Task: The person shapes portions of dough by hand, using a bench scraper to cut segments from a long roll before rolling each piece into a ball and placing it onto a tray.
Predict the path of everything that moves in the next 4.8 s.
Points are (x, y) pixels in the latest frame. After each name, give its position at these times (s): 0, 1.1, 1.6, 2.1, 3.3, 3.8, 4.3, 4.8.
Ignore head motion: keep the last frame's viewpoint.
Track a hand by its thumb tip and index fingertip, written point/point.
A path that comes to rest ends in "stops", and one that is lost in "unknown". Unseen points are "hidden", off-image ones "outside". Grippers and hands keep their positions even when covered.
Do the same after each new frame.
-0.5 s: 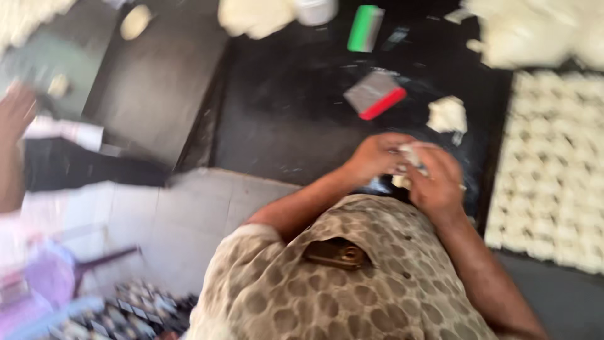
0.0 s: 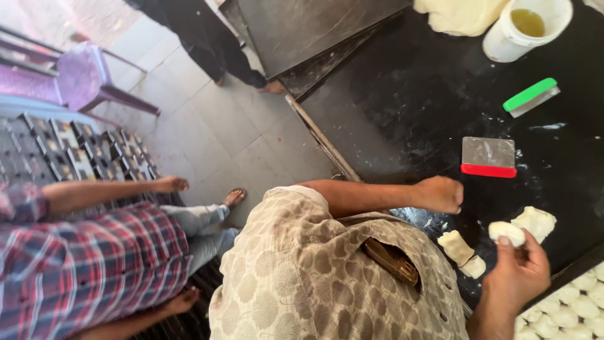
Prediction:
shaped dough ball: (507, 232) (564, 278) outside hidden hidden hidden hidden hidden
flat dough piece: (456, 247) (471, 212) (525, 225) (525, 228) (582, 250) (592, 262) outside outside
left hand: (457, 212)/(458, 204) (451, 207)/(466, 200) (463, 205)/(470, 187) (465, 207)/(473, 192) (496, 224)/(509, 219) (507, 232)/(512, 223) (508, 224)/(523, 224) (525, 255)/(543, 239)
right hand: (501, 238)/(519, 230) (560, 292)/(588, 295) outside outside (526, 243)/(535, 240) (523, 238)/(544, 235) (528, 239)/(554, 229) (539, 265)/(564, 255)

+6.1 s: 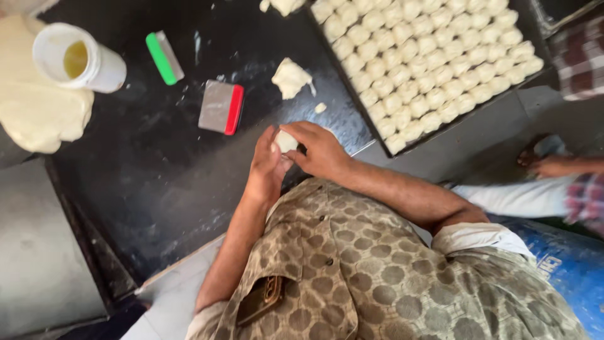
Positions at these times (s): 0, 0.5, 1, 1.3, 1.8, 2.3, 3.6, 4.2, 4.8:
flat dough piece: (286, 142) (380, 75) (475, 9) hidden hidden hidden hidden hidden hidden
small dough piece: (325, 131) (325, 131) (325, 131) (327, 139) (269, 157) (261, 163) (262, 144) (273, 143) (275, 130)
left hand: (272, 147)/(274, 128) (263, 156)/(260, 148) (268, 146)/(266, 140) (288, 147)/(286, 136) (278, 152)/(276, 143) (259, 164)/(257, 159) (281, 146)/(279, 131) (287, 148)/(282, 131) (279, 142)/(283, 134)

